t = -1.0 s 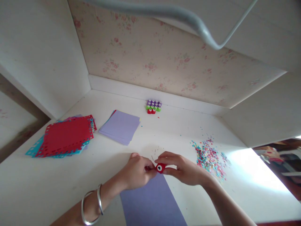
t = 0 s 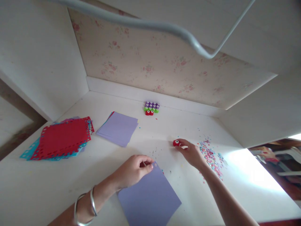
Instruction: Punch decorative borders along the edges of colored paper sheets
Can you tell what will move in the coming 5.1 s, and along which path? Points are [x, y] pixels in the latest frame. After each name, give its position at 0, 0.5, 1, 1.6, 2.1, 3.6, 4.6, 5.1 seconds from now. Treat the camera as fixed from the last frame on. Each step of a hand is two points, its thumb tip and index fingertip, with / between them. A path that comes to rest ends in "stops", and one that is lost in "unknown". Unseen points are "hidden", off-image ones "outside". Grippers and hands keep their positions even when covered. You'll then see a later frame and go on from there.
lavender paper sheet: [149, 197] [153, 195] [155, 198] [150, 197] [152, 198] [142, 189] [141, 184] [141, 185]
red craft punch: [177, 143] [185, 140] [185, 140] [185, 140] [185, 140] [179, 132] [177, 132] [176, 132]
red craft punch: [151, 113] [151, 113] [151, 113] [151, 113] [151, 113] [151, 113] [152, 116] [161, 145]
left hand: [155, 167]/[156, 164] [156, 162]/[156, 167] [157, 164]/[156, 166] [157, 163]/[155, 167] [156, 162]/[154, 165] [145, 156]/[149, 157] [146, 148]/[149, 152] [149, 163]/[148, 155]
right hand: [177, 145]/[176, 141] [168, 156]/[162, 151] [158, 162]/[155, 165] [159, 163]/[154, 166] [162, 156]/[159, 158] [182, 132]/[177, 131] [154, 118]/[152, 117] [163, 146]/[159, 140]

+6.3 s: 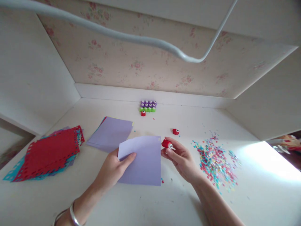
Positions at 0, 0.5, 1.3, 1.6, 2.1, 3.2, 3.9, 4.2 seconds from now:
lavender paper sheet: [140, 160] [141, 161] [141, 167] [142, 168] [142, 169] [145, 171] [145, 171] [141, 166]
red craft punch: [167, 144] [165, 145] [165, 149] [166, 150] [168, 149] [171, 151] stops
left hand: [135, 152]/[135, 147] [136, 155]/[138, 148] [139, 159]/[141, 151] [140, 159]/[141, 150] [140, 159]/[141, 151] [143, 161]/[144, 155] [142, 159]/[143, 153] [138, 155]/[138, 150]
right hand: [167, 149]/[165, 139] [169, 148]/[164, 140] [165, 153]/[161, 148] [165, 153]/[161, 151] [165, 153]/[162, 151] [166, 155]/[167, 159] [165, 154]/[165, 156] [167, 156]/[163, 150]

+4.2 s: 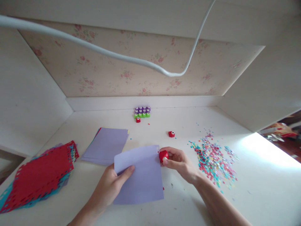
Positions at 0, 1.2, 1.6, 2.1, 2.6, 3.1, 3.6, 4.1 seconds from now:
lavender paper sheet: [139, 175] [138, 173] [138, 174] [136, 171] [134, 170] [135, 170] [136, 170] [138, 172]
red craft punch: [164, 157] [177, 134] stops
red craft punch: [138, 120] [138, 120] [138, 120] [138, 120] [145, 126] [160, 146] [161, 149] [158, 153]
left hand: [134, 164]/[135, 158] [134, 164]/[136, 158] [134, 164]/[137, 158] [131, 161]/[133, 156] [129, 161]/[131, 156] [129, 160]/[131, 156] [131, 160]/[132, 157] [133, 164]/[134, 161]
right hand: [162, 161]/[159, 156] [179, 135]/[173, 133] [181, 127]/[178, 125] [141, 121]/[138, 115] [146, 124]/[145, 123] [163, 146]/[161, 140] [163, 149]/[159, 143] [159, 156]/[157, 149]

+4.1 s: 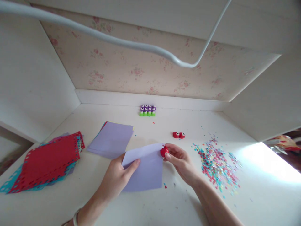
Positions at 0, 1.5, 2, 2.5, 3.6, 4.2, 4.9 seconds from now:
lavender paper sheet: [143, 168] [145, 172] [147, 174] [146, 175] [145, 174] [142, 169] [141, 170]
red craft punch: [164, 152] [167, 155] [169, 156] [170, 157] [169, 157] [179, 147] [192, 137]
right hand: [166, 155]/[163, 147] [165, 158]/[161, 156] [165, 159]/[165, 159] [165, 158]/[166, 161] [167, 159]/[163, 158] [177, 146]/[174, 142] [192, 138]/[188, 135]

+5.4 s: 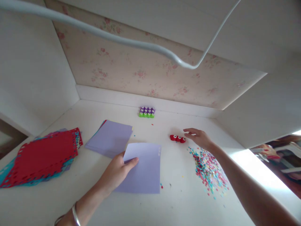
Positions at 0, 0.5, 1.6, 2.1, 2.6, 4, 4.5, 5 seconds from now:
lavender paper sheet: [141, 168] [141, 166] [143, 174] [146, 172] [151, 180] [141, 209] [141, 206] [138, 205]
green craft punch: [152, 116] [152, 116] [164, 160] [167, 164] stops
left hand: [139, 157]/[142, 152] [138, 155]/[139, 152] [137, 163]/[132, 145] [142, 160]/[137, 153] [146, 164]/[144, 156] [148, 176]/[145, 181] [145, 168]/[143, 175] [141, 169]/[144, 161]
right hand: [185, 134]/[183, 131] [157, 118]/[153, 111] [165, 161]/[162, 158] [172, 160]/[165, 155] [173, 163]/[167, 160] [149, 176]/[147, 188] [155, 167]/[150, 172] [207, 156]/[202, 148]

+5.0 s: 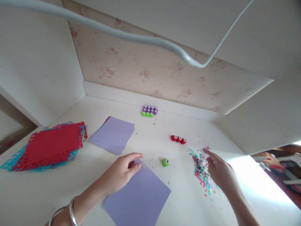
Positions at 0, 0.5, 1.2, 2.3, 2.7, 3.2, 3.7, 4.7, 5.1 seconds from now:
lavender paper sheet: [137, 197] [140, 195] [144, 192] [144, 186] stops
green craft punch: [166, 163] [164, 163] [161, 165] [160, 172] [159, 170] [159, 170] [162, 171] [169, 176] [176, 172]
left hand: [142, 164]/[145, 157] [152, 161]/[152, 163] [157, 161]/[158, 159] [151, 187]/[153, 167] [153, 185]/[153, 168] [151, 187]/[153, 167] [166, 180]/[169, 168] [156, 184]/[157, 166] [154, 182]/[157, 167]
right hand: [207, 157]/[202, 150] [166, 164]/[162, 160] [163, 170]/[158, 164] [159, 170]/[175, 189] [159, 169]/[174, 188] [158, 170]/[174, 185] [166, 175]/[172, 183] [171, 174]/[172, 174] [180, 172]/[177, 171]

